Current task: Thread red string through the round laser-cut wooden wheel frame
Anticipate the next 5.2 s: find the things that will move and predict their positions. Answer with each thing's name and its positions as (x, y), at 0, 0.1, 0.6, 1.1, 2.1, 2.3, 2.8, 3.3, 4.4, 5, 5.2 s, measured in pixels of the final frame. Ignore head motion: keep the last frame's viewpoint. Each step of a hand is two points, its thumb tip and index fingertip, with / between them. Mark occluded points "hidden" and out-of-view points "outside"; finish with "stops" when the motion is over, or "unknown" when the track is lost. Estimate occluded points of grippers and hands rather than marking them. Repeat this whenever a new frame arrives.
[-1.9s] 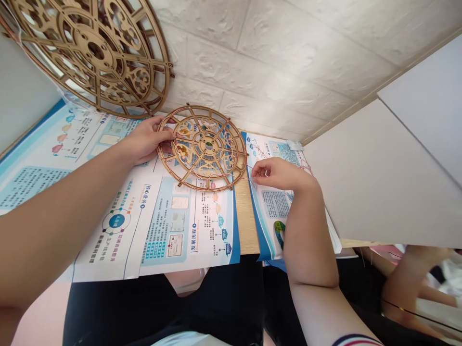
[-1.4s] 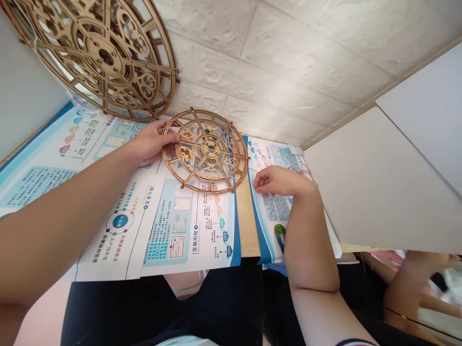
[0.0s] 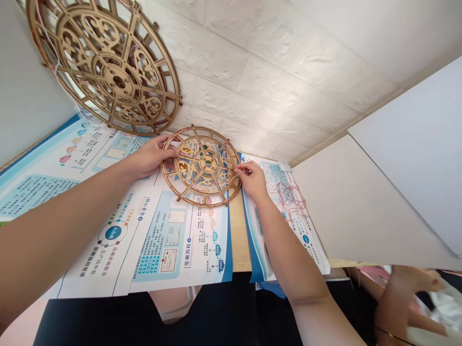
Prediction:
small round laser-cut wooden wheel frame: (206, 163) (206, 163) (205, 164) (213, 169) (213, 171) (213, 170) (213, 170) (213, 171) (207, 171) (211, 171) (211, 171)
thin red string: (235, 170) (236, 170) (233, 170) (224, 174) (212, 178) (213, 183) (211, 182) (208, 180) (213, 172) (238, 161) (244, 161)
left hand: (186, 155)/(181, 143) (186, 155)/(181, 143) (185, 155)/(181, 144) (202, 171)/(212, 157) (212, 176)/(213, 179) (217, 189)/(212, 189) (218, 192)/(229, 189) (208, 170)/(209, 173) (192, 154)/(185, 158) (190, 152)/(184, 157) (187, 149)/(187, 153)
right hand: (235, 170)/(234, 168) (236, 169)/(234, 168) (238, 172)/(231, 169) (226, 175)/(222, 182) (207, 189)/(206, 193) (206, 189)/(207, 192) (208, 189)/(201, 186) (210, 186)/(208, 191) (220, 177)/(217, 176) (247, 160)/(241, 163) (257, 157)/(246, 161)

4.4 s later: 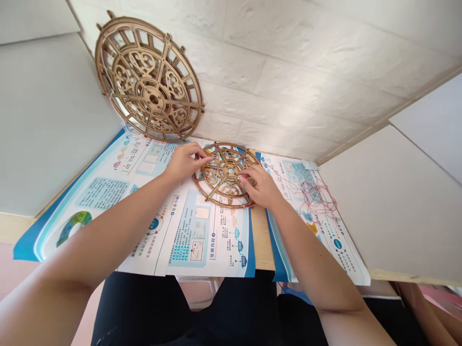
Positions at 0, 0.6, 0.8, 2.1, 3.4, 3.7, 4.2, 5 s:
thin red string: (234, 173) (258, 162) (263, 162) (261, 162) (270, 162) (277, 162) (281, 167) (291, 170)
left hand: (214, 157)/(208, 161) (212, 155)/(207, 160) (209, 153)/(209, 156) (208, 151)/(207, 148) stops
right hand: (240, 178)/(237, 177) (267, 160)/(261, 164) (278, 157)/(266, 161) (261, 166)/(261, 165) (271, 159)/(270, 161) (279, 158)/(281, 158) (289, 160)/(292, 158) (302, 159)/(306, 163)

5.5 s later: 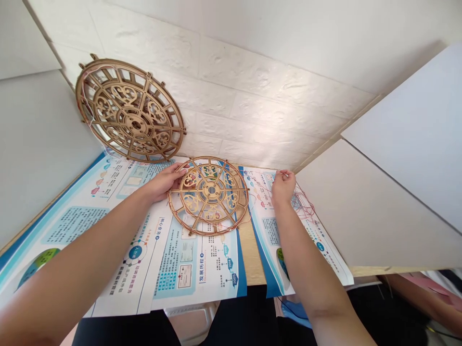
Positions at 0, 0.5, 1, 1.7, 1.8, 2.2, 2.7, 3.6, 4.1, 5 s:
thin red string: (271, 180) (271, 176) (267, 179) (262, 182) (262, 182) (257, 180) (209, 206) (230, 215) (233, 203) (232, 206)
left hand: (189, 172)/(191, 166) (189, 172)/(192, 166) (190, 172)/(192, 166) (189, 171)/(192, 165) (190, 171)/(192, 166) (186, 175)/(192, 163) (185, 181)/(192, 163) stops
right hand: (278, 168)/(282, 173) (275, 167)/(279, 171) (273, 170)/(275, 170) (267, 169)/(269, 171) (266, 169)/(269, 171) (259, 170)/(264, 171) (212, 211)/(207, 207) (231, 222)/(232, 220) (235, 204)/(235, 206) (235, 206)/(233, 209)

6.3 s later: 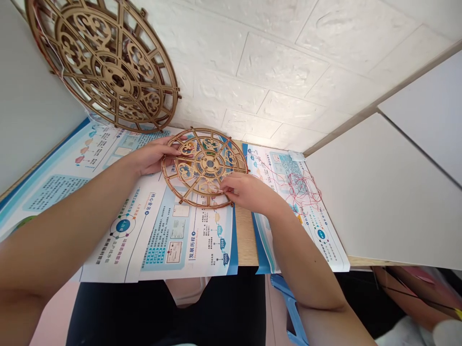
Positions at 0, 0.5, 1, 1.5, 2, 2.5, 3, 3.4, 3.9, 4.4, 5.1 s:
small round laser-cut wooden wheel frame: (209, 164) (210, 164) (208, 165) (216, 173) (224, 183) (224, 187) (224, 187) (232, 191) (237, 194) (237, 193) (239, 197)
thin red string: (220, 188) (226, 187) (248, 167) (209, 178) (214, 177) (214, 180) stops
left hand: (184, 154)/(189, 137) (183, 154)/(188, 139) (176, 157)/(186, 138) (188, 168)/(199, 144) (192, 176)/(207, 156) (192, 179)/(207, 160) (192, 180)/(207, 160) (201, 181)/(213, 156) (212, 183)/(218, 161) (213, 184)/(218, 162) (211, 186)/(222, 165)
right hand: (231, 190)/(222, 195) (238, 190)/(230, 191) (256, 167)/(252, 164) (213, 183)/(208, 179) (220, 179)/(214, 181) (220, 185)/(215, 180) (221, 183)/(215, 181) (216, 178)/(213, 179) (218, 184)/(210, 181) (218, 184)/(211, 181) (216, 181)/(211, 183)

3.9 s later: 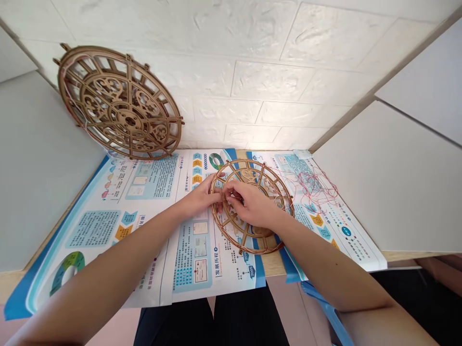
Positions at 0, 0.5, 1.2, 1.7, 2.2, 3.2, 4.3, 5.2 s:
small round laser-cut wooden wheel frame: (251, 205) (251, 204) (253, 207) (255, 208) (258, 209) (252, 203) (239, 180) (240, 180)
thin red string: (224, 195) (224, 196) (224, 196) (225, 194) (225, 197) (243, 182) (243, 179) (245, 178)
left hand: (226, 198)/(227, 175) (227, 199)/(228, 176) (225, 201)/(231, 178) (226, 202)/(234, 180) (235, 203)/(236, 184) (229, 198)/(228, 180) (216, 178)/(212, 168) (222, 183)/(214, 168)
right hand: (231, 198)/(224, 197) (231, 199)/(225, 196) (229, 195)/(225, 198) (238, 200)/(232, 204) (242, 204)/(230, 208) (250, 182)/(244, 184) (246, 182)/(244, 183) (244, 181)/(246, 179)

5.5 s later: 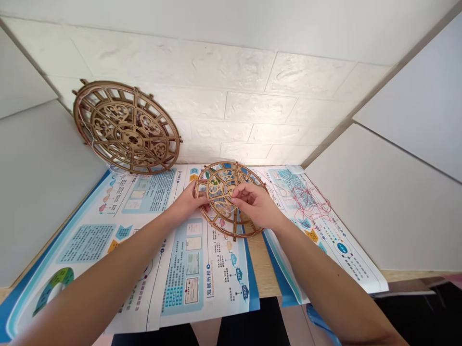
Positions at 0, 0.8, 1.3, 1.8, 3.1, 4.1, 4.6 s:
thin red string: (231, 198) (227, 201) (231, 196) (233, 191) (231, 194) (233, 198) (228, 207)
right hand: (231, 200)/(232, 198) (226, 204)/(227, 200) (230, 196)/(234, 193) (231, 190)/(238, 189) (227, 193)/(235, 193) (233, 202)/(232, 200) (227, 209)/(229, 212)

